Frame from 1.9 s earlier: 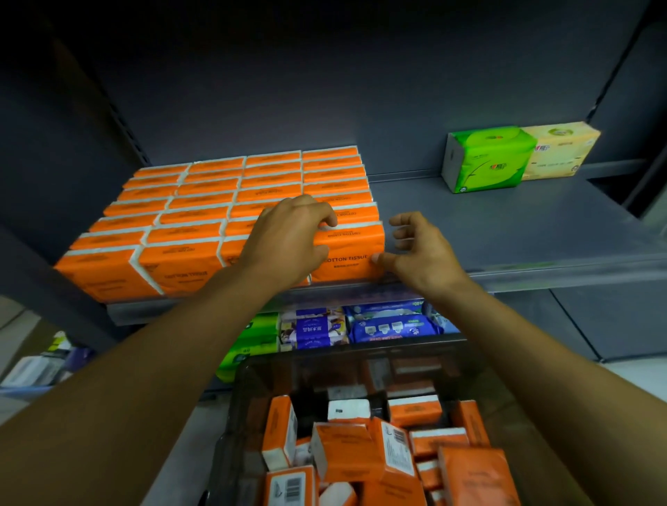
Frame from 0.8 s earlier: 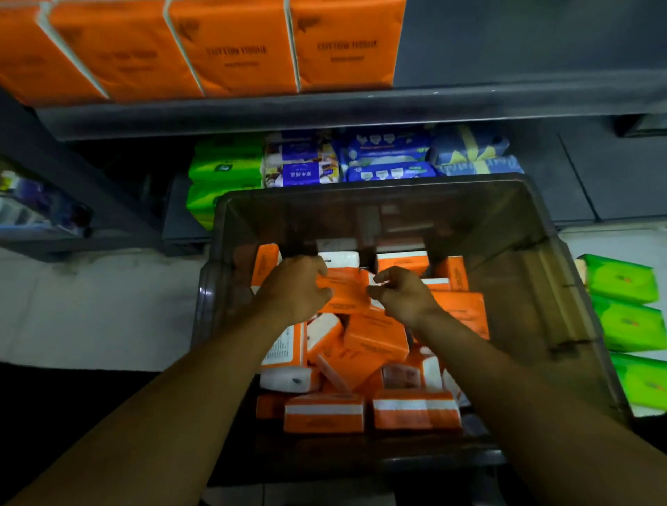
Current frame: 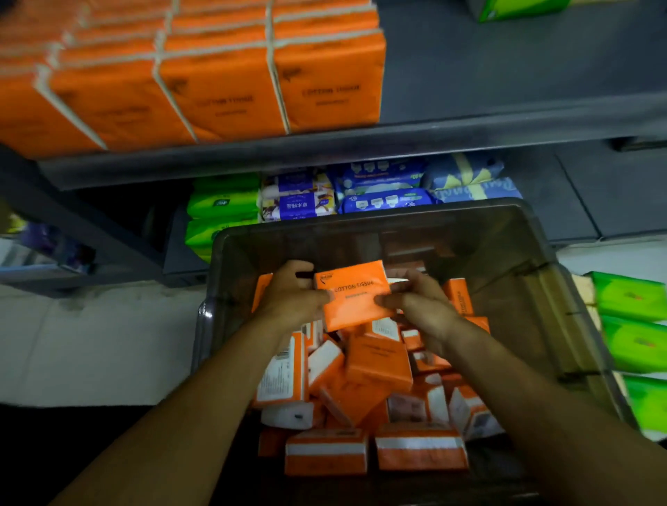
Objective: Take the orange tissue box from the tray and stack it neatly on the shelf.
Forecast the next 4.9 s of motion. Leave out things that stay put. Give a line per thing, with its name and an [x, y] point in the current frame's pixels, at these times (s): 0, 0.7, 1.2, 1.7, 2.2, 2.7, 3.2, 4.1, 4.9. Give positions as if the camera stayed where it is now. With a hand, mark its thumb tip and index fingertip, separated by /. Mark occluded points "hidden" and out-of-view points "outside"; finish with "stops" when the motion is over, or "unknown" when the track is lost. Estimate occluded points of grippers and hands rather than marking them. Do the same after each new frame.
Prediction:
orange tissue pack: [353, 295] [428, 44] outside [385, 5] outside outside stops
orange tissue pack: [378, 362] [378, 362] [378, 362] [378, 362] [378, 362] [378, 362] [378, 362] [384, 346] [508, 16]
left hand: [331, 297]/[313, 268] outside outside outside outside outside [391, 308]/[397, 293] [380, 322]/[370, 311] outside
right hand: [375, 303]/[379, 278] [484, 4]/outside outside outside outside [491, 70]/[496, 62] [453, 296]/[456, 297] [408, 348]/[413, 325] [524, 19]/outside

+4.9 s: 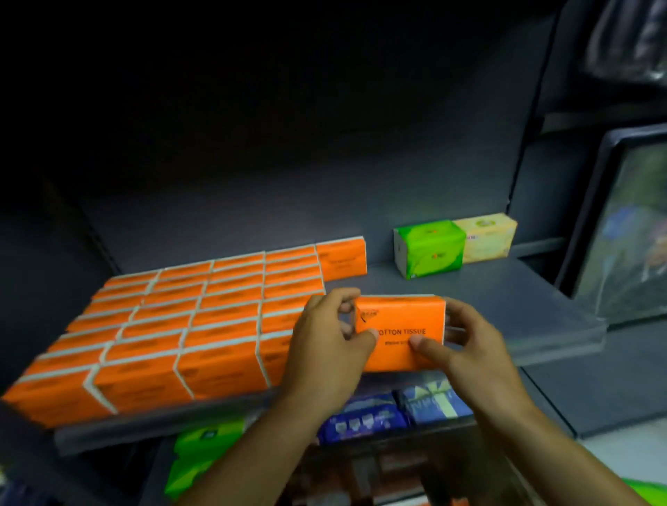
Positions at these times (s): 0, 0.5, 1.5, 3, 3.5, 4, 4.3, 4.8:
orange tissue pack: [400, 333] [358, 258] [347, 266] [348, 258] stops
orange tissue pack: outside outside outside outside outside outside [397, 490] [356, 399]
left hand: [373, 321]/[362, 282] [335, 252]/[332, 233] [324, 252]/[322, 244] outside outside outside outside/[364, 482] [342, 422]/[333, 382]
right hand: [410, 333]/[427, 297] [370, 255]/[384, 235] [357, 269]/[370, 248] outside unknown

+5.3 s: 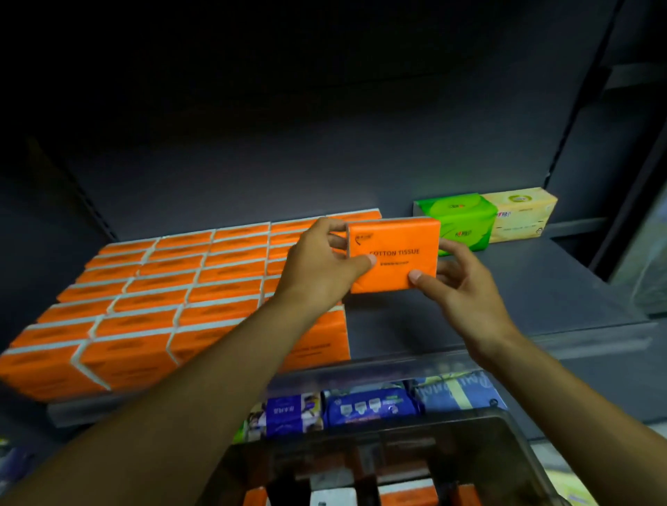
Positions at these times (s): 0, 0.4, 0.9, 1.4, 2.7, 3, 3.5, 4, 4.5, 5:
orange tissue pack: [393, 255] [377, 255] [365, 261] [366, 259] [369, 242] stops
orange tissue pack: outside outside outside outside outside outside outside outside [401, 467] [374, 304]
left hand: [373, 257]/[350, 224] [361, 255]/[345, 228] [347, 255]/[336, 232] [344, 253]/[338, 224] outside outside outside outside/[349, 481] [368, 459]/[360, 418] [398, 358]/[394, 328]
right hand: [411, 274]/[426, 242] [391, 267]/[402, 246] [383, 266]/[387, 251] [391, 267]/[403, 246] outside outside outside outside/[386, 477] [420, 466]/[412, 392] [390, 346]/[400, 321]

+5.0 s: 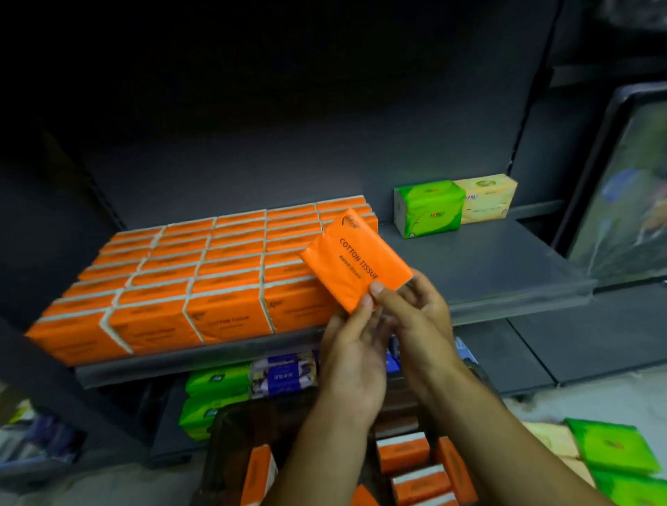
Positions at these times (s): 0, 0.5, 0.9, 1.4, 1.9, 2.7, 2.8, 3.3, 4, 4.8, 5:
orange tissue pack: [356, 261] [368, 225] [357, 249] [353, 251] [355, 238] stops
orange tissue pack: [364, 497] [364, 497] [364, 497] [364, 497] [364, 497] outside outside outside [389, 416] [373, 255] [372, 248]
left hand: [375, 299]/[374, 283] [345, 221]/[340, 194] [339, 241]/[336, 223] [337, 235]/[334, 215] [364, 331]/[365, 324] [346, 504]/[346, 492] [345, 502]/[344, 491] [340, 483]/[341, 479] [369, 436]/[354, 400] [352, 255]/[345, 229] [351, 246]/[342, 218]
right hand: [370, 291]/[378, 274] [389, 228]/[388, 204] [377, 248]/[372, 223] [375, 243]/[386, 223] [382, 330]/[379, 323] outside/[365, 497] outside/[367, 496] outside/[348, 494] [406, 426]/[401, 400] [395, 259]/[398, 230] [392, 254]/[398, 227]

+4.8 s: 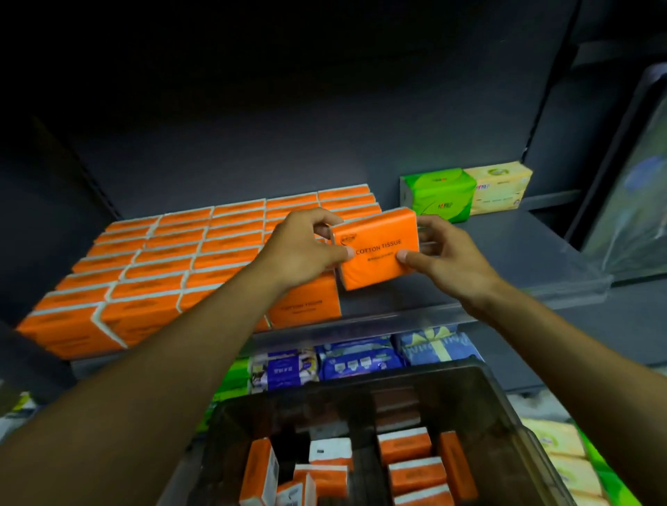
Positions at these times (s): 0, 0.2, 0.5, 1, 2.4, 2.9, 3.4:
orange tissue pack: [376, 248] [375, 239] [365, 252] [363, 254] hidden [368, 254] [368, 254]
orange tissue pack: hidden hidden hidden hidden outside outside [385, 387]
left hand: [353, 250]/[346, 222] [353, 239]/[343, 209] [341, 247]/[334, 222] [340, 251]/[333, 222] outside outside [353, 411]/[351, 376]
right hand: [399, 254]/[404, 222] [396, 248]/[403, 218] [381, 259]/[389, 234] [376, 261]/[392, 234] outside outside [409, 397]/[405, 360]

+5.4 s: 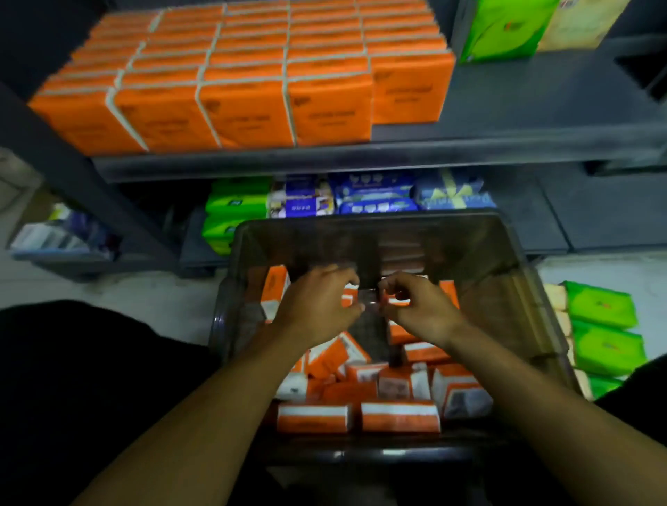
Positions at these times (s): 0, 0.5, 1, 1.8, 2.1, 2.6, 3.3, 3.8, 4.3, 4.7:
orange tissue pack: [400, 416] [397, 396] [393, 373] [414, 95] [433, 73] [411, 106] [414, 111] stops
left hand: [362, 305]/[357, 283] [362, 428]/[367, 401] [373, 383]/[373, 358] [386, 89]/[369, 46] [411, 63]/[400, 16] [397, 91]/[385, 50] [411, 104]/[411, 79] [370, 305]/[369, 284] [327, 345]/[333, 323] [323, 340]/[332, 317]

